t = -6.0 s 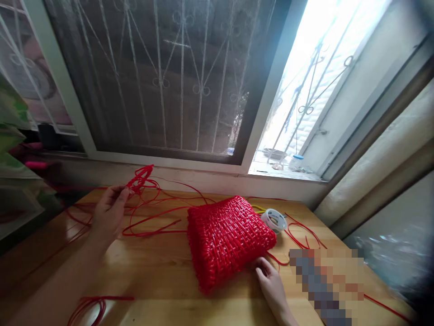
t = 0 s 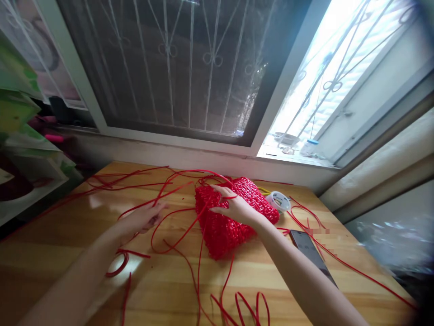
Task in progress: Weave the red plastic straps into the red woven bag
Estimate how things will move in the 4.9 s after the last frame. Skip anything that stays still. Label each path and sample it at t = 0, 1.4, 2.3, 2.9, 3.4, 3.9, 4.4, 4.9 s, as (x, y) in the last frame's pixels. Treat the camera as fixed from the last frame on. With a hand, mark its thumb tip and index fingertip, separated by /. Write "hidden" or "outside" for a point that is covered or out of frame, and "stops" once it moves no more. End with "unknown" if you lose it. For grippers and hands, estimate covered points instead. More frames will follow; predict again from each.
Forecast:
red woven bag: (233, 217) (233, 217) (233, 217) (238, 211) (244, 214) (244, 211) (244, 210) (238, 211)
long red plastic strap: (155, 249) (153, 243) (149, 221) (147, 233) (163, 257) (164, 260) (176, 264) (198, 283)
long red plastic strap: (159, 194) hidden (152, 211) (155, 210) (158, 210) (153, 215) (149, 220) (149, 220)
right hand: (214, 208)/(212, 189) (289, 179)/(289, 193) (241, 217)/(234, 217) (226, 240)/(219, 241) (242, 245)/(235, 244) (239, 248)/(231, 245) (218, 256)/(211, 255) (220, 254)/(217, 258)

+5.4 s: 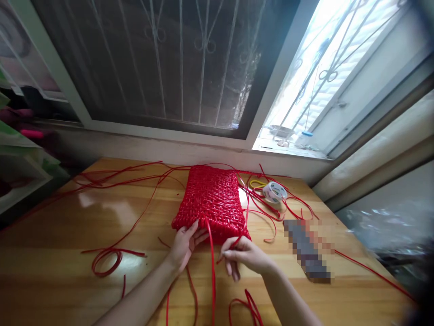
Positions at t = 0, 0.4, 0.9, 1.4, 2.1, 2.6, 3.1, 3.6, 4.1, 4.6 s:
long red plastic strap: (214, 285) (211, 288) (206, 263) (246, 224) (237, 225) stops
left hand: (201, 223)/(201, 221) (202, 219)/(208, 221) (201, 217)/(206, 232) (201, 218)/(196, 235) (201, 221)/(192, 239) (201, 216)/(196, 234) stops
right hand: (222, 250)/(218, 257) (199, 251)/(205, 262) (192, 270)/(198, 278) (228, 226)/(220, 227) (218, 221)/(215, 220) (218, 219)/(215, 219) stops

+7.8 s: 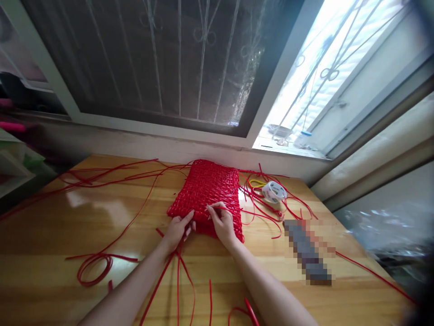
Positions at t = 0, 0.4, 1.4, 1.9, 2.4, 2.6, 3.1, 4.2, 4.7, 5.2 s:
long red plastic strap: (237, 211) (239, 211) (235, 226) (226, 241) (244, 210) (244, 212) (239, 210) (233, 223) (236, 208) (238, 209)
left hand: (193, 212)/(195, 230) (193, 212)/(195, 230) (196, 220)/(195, 236) (196, 219)/(194, 236) (195, 217)/(203, 235) (193, 217)/(202, 236) (194, 219)/(199, 240) (198, 221)/(204, 239) (199, 220)/(206, 241) (198, 220)/(203, 247)
right hand: (210, 208)/(210, 210) (210, 208)/(210, 210) (212, 218)/(210, 216) (203, 229)/(200, 226) (213, 206)/(215, 208) (210, 208)/(211, 210) (206, 208)/(206, 209) (206, 212)/(204, 215) (205, 208)/(206, 206) (206, 208)/(206, 208)

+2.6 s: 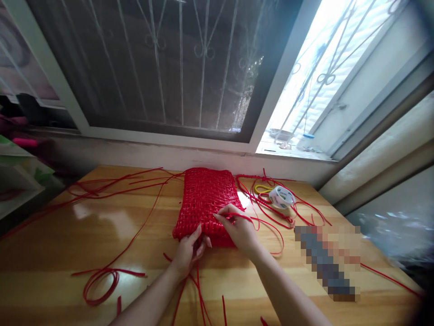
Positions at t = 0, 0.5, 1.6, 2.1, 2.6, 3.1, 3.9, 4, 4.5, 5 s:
long red plastic strap: (254, 218) (249, 217) (243, 231) (245, 214) (247, 216) (265, 262) (260, 269) (260, 265) (259, 265) (263, 275)
left hand: (201, 226)/(211, 245) (202, 227)/(208, 250) (207, 230)/(213, 249) (207, 229)/(215, 251) (206, 229)/(212, 258) (206, 228)/(209, 260) (204, 228)/(203, 260) (205, 228)/(201, 261) (204, 228)/(197, 260) (203, 228)/(192, 257)
right hand: (218, 215)/(220, 218) (214, 215)/(214, 216) (214, 220)/(212, 223) (213, 215)/(214, 214) (214, 216)/(214, 216) (215, 208)/(215, 210) (209, 220)/(209, 220) (210, 217)/(210, 218) (209, 222)/(213, 221) (211, 247)/(204, 248)

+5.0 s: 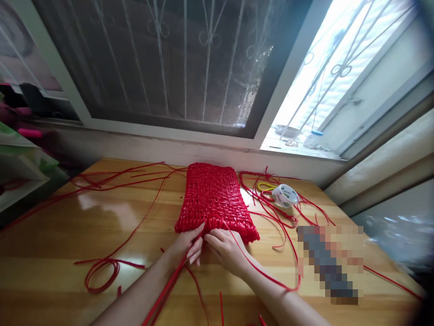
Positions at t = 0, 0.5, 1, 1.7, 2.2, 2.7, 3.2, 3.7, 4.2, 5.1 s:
long red plastic strap: (263, 273) (264, 275) (265, 271) (264, 266) stops
left hand: (203, 223)/(192, 252) (205, 224)/(197, 254) (209, 225)/(210, 244) (209, 225)/(210, 241) stops
right hand: (211, 242)/(204, 243) (216, 248)/(208, 246) (222, 230)/(219, 228) (225, 229)/(217, 225) (223, 227)/(216, 226) (226, 226)/(218, 224) (226, 227)/(218, 225) (225, 220)/(217, 219) (225, 229)/(216, 232) (224, 229)/(216, 228)

